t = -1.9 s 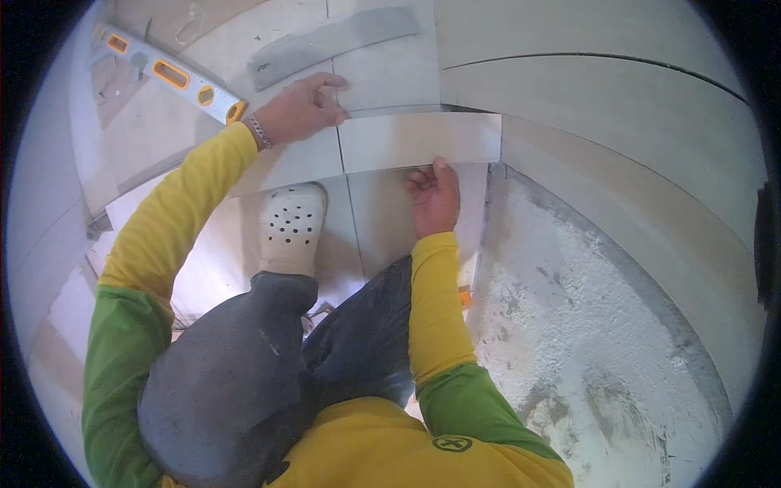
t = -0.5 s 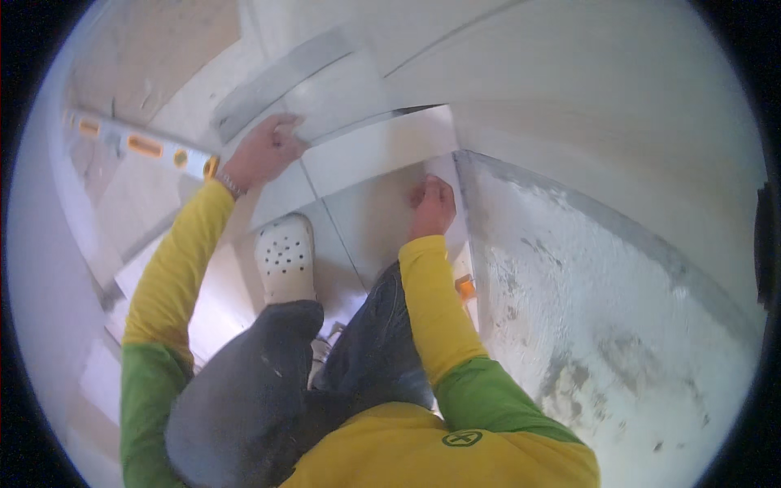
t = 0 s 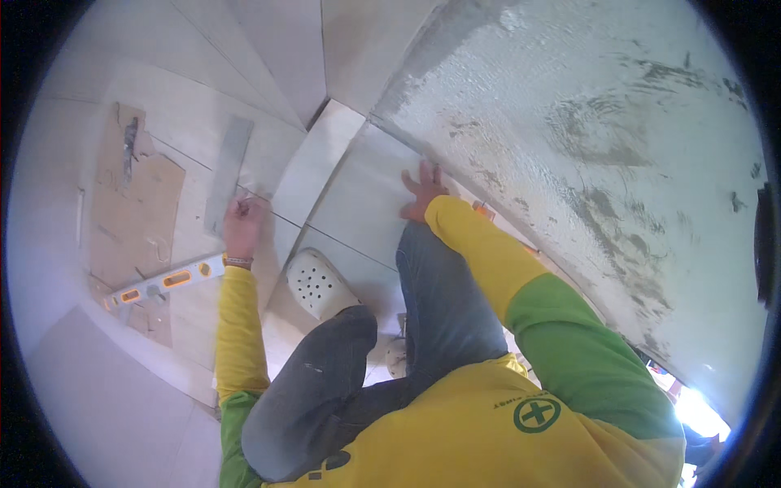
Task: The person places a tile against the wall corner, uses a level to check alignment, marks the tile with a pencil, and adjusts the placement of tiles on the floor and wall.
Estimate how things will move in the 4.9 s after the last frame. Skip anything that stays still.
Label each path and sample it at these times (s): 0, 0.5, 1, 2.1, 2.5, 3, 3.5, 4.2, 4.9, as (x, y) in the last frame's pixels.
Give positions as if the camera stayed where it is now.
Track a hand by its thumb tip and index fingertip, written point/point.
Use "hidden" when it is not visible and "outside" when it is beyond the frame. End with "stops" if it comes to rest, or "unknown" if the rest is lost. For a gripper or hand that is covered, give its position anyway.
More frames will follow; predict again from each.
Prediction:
left hand: (260, 201)/(250, 187) (329, 174)/(297, 145) (335, 170)/(308, 139) (338, 170)/(302, 138) (272, 183)/(253, 173) (300, 238)/(263, 209) (267, 203)/(266, 199) (272, 197)/(273, 194) (271, 199)/(273, 195)

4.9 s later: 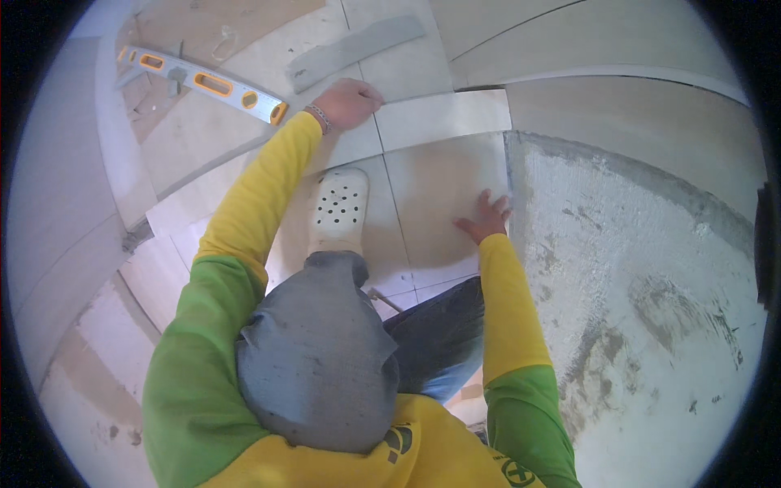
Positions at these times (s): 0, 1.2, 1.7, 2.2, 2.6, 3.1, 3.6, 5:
narrow cut tile strip with grey back: (355, 48) (355, 48) (360, 54) (375, 81) (379, 84) (386, 79) (378, 87) (394, 95)
left hand: (378, 102)/(378, 100) (345, 47)/(339, 40) (344, 59)/(331, 38) (358, 67)/(358, 64) (378, 94)/(374, 79) (380, 84)/(372, 73) (362, 81)/(358, 82) (382, 98)/(381, 95)

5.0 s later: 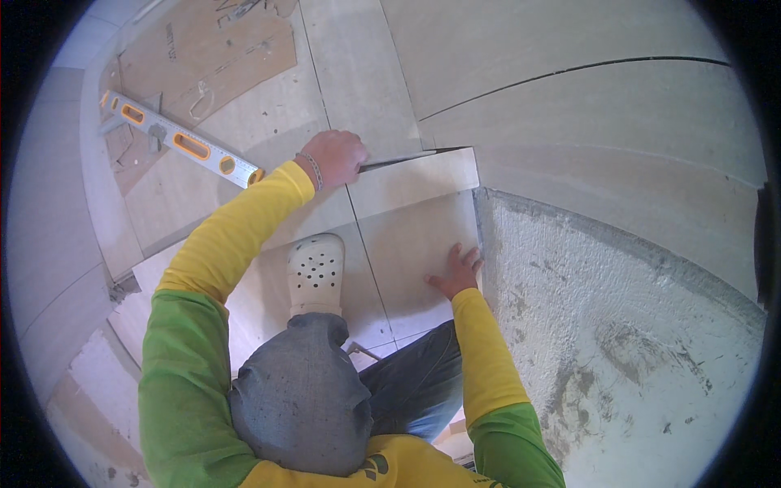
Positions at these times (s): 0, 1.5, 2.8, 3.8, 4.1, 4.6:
left hand: (352, 164)/(351, 160) (359, 163)/(352, 162) (358, 164)/(352, 162) (359, 162)/(351, 161) (359, 164)/(352, 161) (335, 161)/(332, 160)

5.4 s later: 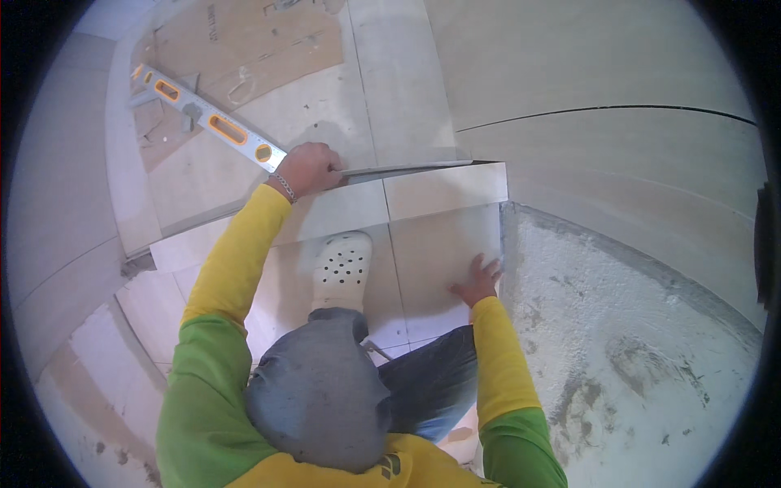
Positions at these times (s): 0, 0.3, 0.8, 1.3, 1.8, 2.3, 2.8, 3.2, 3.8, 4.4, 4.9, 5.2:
narrow cut tile strip with grey back: (390, 168) (391, 168) (382, 172) (386, 172) (385, 172) (386, 173) (387, 173) (390, 172) (396, 171) (401, 170) (417, 169) (416, 166)
left hand: (338, 173)/(331, 169) (335, 173)/(328, 173) (336, 182)/(330, 184) (335, 186)/(329, 186) (332, 184)/(329, 183) (330, 188)/(329, 187) (335, 188)/(332, 186) (355, 182)/(351, 182) (366, 180)/(361, 181) (368, 178)/(365, 176) stops

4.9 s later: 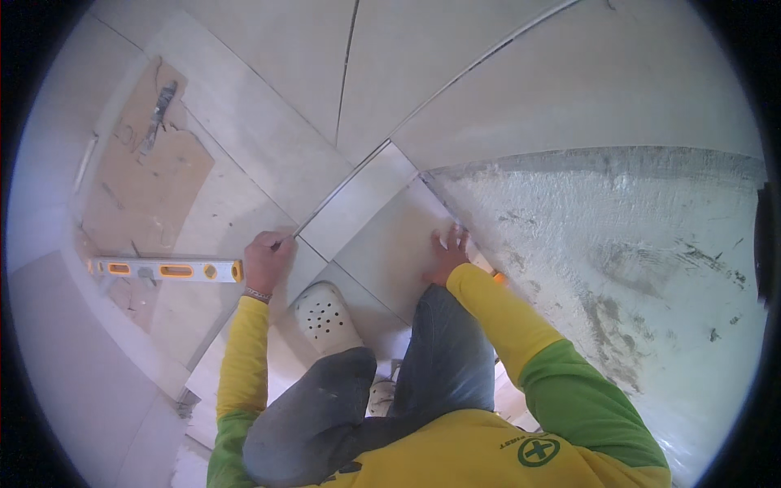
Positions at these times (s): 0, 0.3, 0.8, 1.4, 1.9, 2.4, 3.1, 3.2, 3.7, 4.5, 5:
narrow cut tile strip with grey back: (325, 203) (322, 202) (317, 209) (313, 213) (308, 218) stops

